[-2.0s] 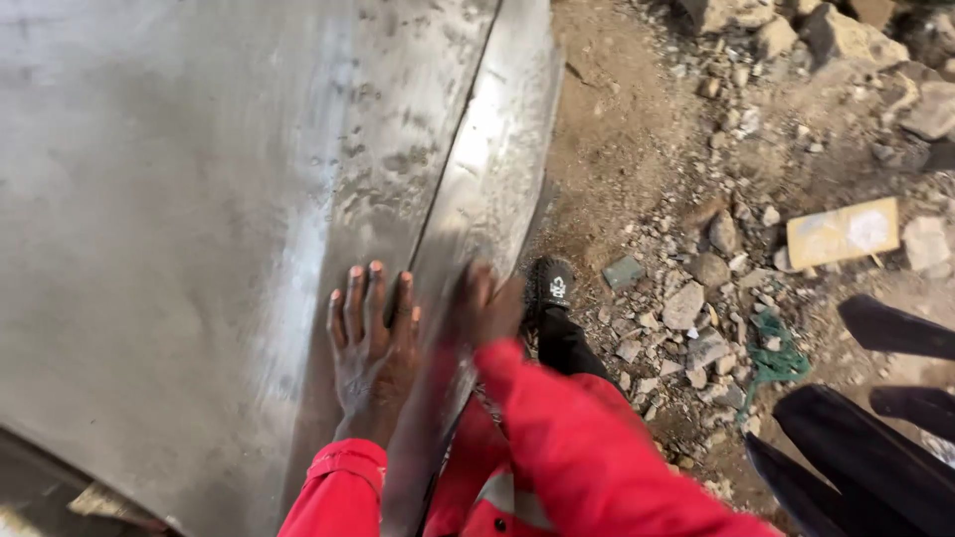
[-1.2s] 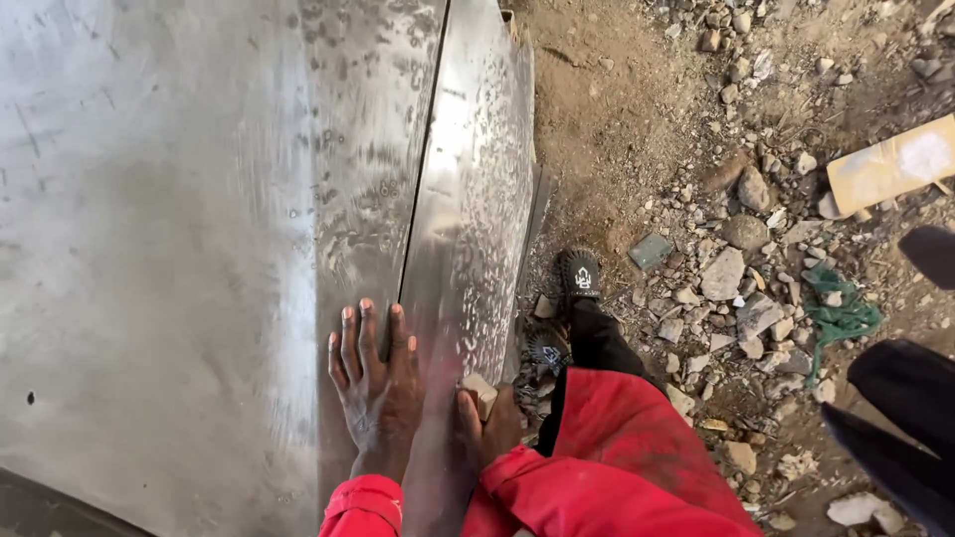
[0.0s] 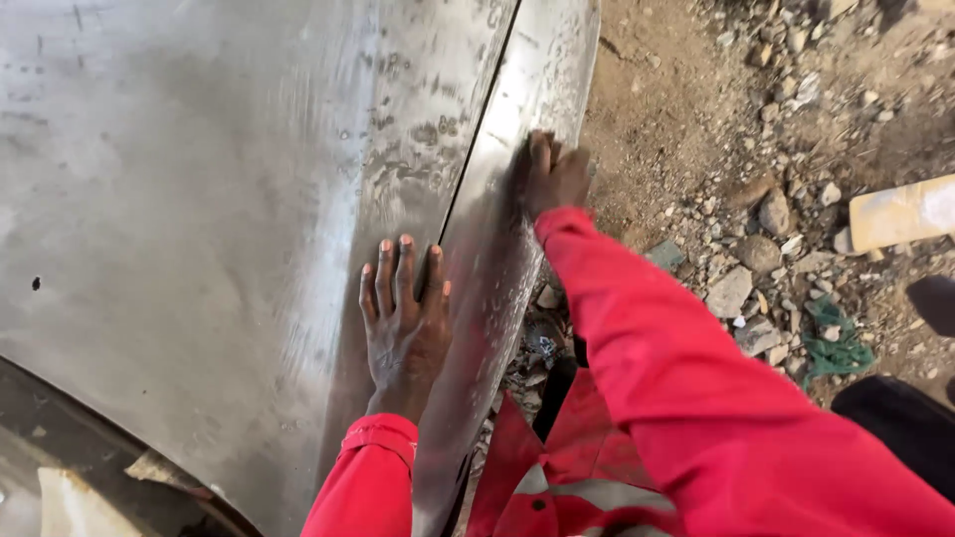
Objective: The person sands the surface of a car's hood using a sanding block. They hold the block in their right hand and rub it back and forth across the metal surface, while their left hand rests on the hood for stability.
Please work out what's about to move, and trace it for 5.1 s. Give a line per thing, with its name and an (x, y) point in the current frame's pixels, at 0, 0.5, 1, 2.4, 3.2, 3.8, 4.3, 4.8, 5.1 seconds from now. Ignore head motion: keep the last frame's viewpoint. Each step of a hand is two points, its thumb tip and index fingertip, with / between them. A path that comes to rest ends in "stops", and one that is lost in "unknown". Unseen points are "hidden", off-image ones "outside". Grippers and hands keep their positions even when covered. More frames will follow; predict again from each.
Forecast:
small beige sanding block: (554, 146) (479, 374) (562, 90) (485, 346) (536, 202) (581, 64) (513, 292) (575, 105) (569, 130)
right hand: (529, 150)/(561, 164) (465, 370)/(486, 375) (540, 83)/(571, 109) (473, 343)/(495, 344) (512, 211)/(542, 214) (539, 60)/(571, 83) (495, 282)/(518, 293) (557, 97)/(579, 109) (566, 158)/(545, 150)

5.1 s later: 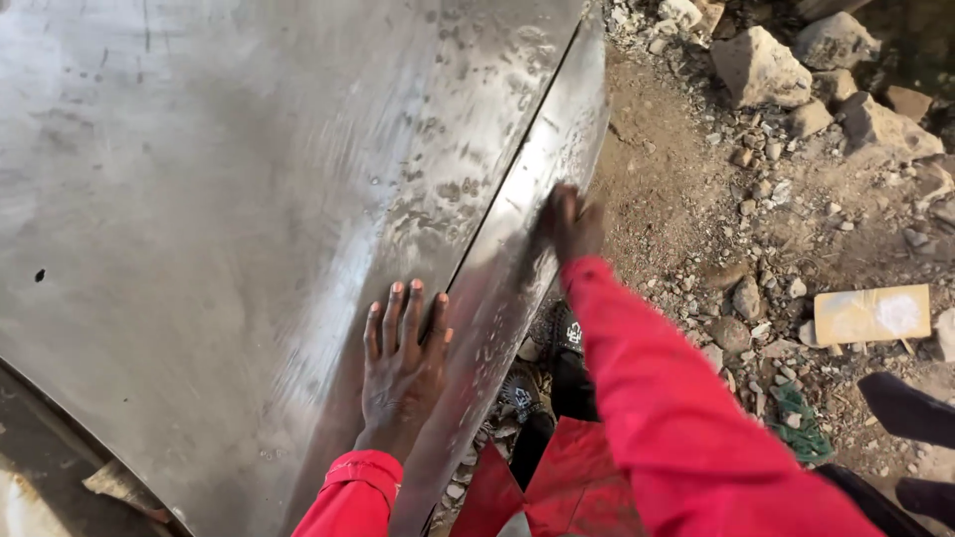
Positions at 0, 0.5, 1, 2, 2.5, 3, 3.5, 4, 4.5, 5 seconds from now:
small beige sanding block: (577, 201) (509, 338) (589, 207) (593, 200) (493, 393) (590, 194) (475, 422) (590, 158) (460, 435) (579, 185)
right hand: (572, 225)/(554, 215) (505, 337)/(513, 348) (563, 198)/(572, 220) (584, 187)/(588, 203) (487, 381)/(497, 381) (581, 189)/(589, 208) (468, 415)/(479, 419) (569, 150)/(589, 175) (446, 427)/(472, 436) (563, 179)/(582, 201)

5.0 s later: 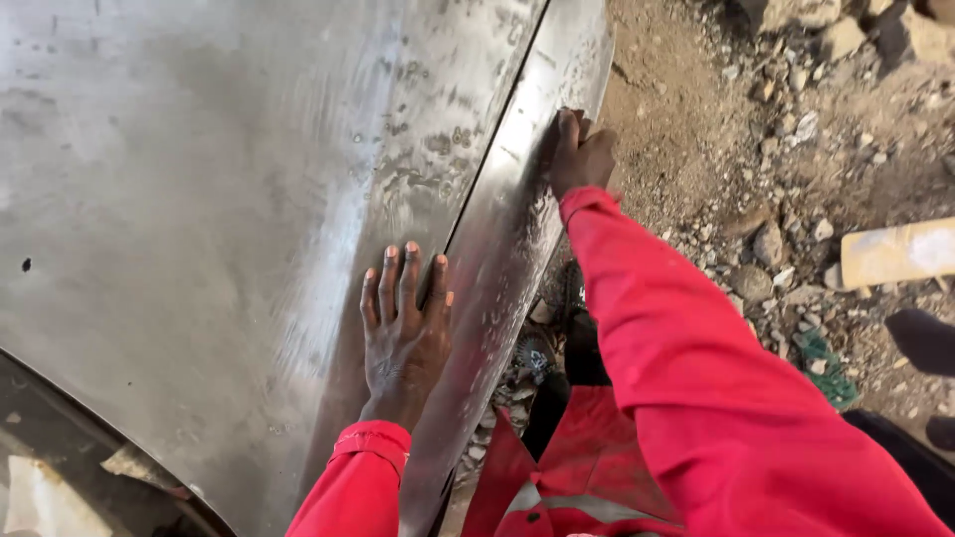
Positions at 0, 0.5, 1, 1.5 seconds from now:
small beige sanding block: (580, 122) (475, 385) (562, 140) (497, 331)
right hand: (562, 117)/(584, 141) (463, 379)/(486, 385) (537, 134)/(562, 158) (484, 328)/(502, 342)

